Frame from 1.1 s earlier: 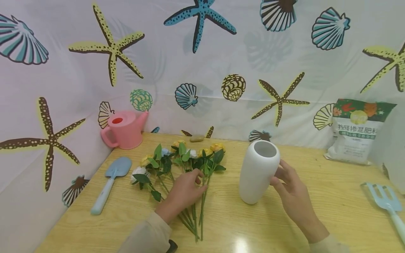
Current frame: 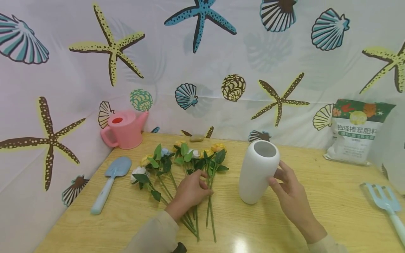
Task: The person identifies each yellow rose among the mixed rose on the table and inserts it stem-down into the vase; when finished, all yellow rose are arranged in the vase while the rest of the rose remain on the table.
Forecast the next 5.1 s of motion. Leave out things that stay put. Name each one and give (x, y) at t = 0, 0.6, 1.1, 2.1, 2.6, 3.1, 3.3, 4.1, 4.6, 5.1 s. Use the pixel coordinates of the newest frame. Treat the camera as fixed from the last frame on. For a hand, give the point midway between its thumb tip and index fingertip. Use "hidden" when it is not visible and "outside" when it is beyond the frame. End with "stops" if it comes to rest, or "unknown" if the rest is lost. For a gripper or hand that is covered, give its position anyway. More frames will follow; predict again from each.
yellow rose: (204, 171) (205, 175) (206, 165) (199, 109) (227, 115) (248, 123) (253, 123) (257, 136) (259, 139) (258, 140)
yellow rose: (211, 178) (220, 171) stops
left hand: (205, 180) (200, 175) (201, 163) (202, 112) (226, 120) (244, 128) (247, 130) (250, 133) (248, 136) (222, 153)

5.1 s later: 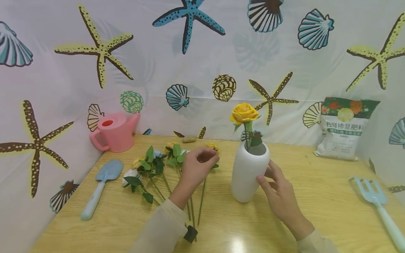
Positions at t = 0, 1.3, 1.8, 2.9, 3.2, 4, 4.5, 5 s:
yellow rose: (206, 176) (207, 175) (211, 172) (190, 134) (180, 123) (227, 124) (228, 128) (225, 126)
left hand: (213, 153) (201, 179) (204, 173) (199, 145) (196, 132) (230, 135) (229, 136) (223, 128)

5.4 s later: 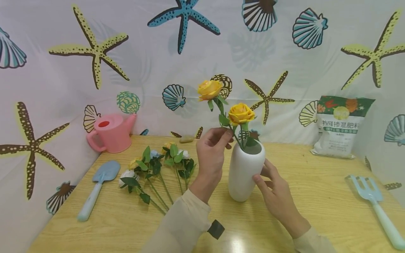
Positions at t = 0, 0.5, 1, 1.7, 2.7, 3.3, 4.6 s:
yellow rose: (229, 126) (240, 133) (241, 136) stops
yellow rose: (176, 169) (176, 169) (176, 169) (176, 169) (176, 172) (179, 143) (198, 106)
left hand: (225, 131) (231, 140) (229, 142) (177, 156) (173, 163) (179, 143) (198, 109)

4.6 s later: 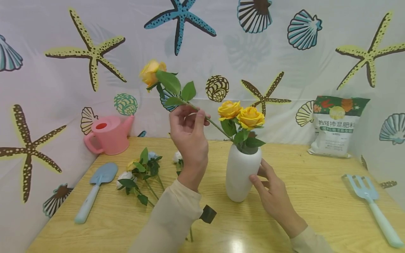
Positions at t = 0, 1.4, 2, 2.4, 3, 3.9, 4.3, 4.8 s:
yellow rose: (192, 107) (228, 127) (232, 136) (237, 141) (236, 141) (237, 146) stops
left hand: (194, 110) (223, 131) (223, 135) (223, 133) (215, 135) (146, 162) (144, 169) (146, 173)

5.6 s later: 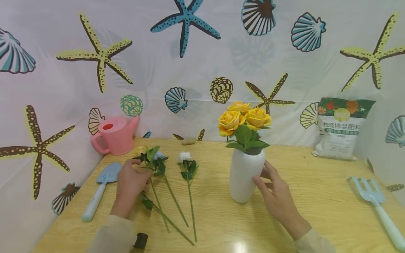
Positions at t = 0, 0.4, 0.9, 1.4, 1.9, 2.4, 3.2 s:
yellow rose: (150, 179) (146, 147) (153, 110) (182, 109) (216, 120) (229, 131) (239, 141)
left hand: (145, 164) (146, 143) (162, 118) (183, 114) (213, 125) (225, 133) (222, 132)

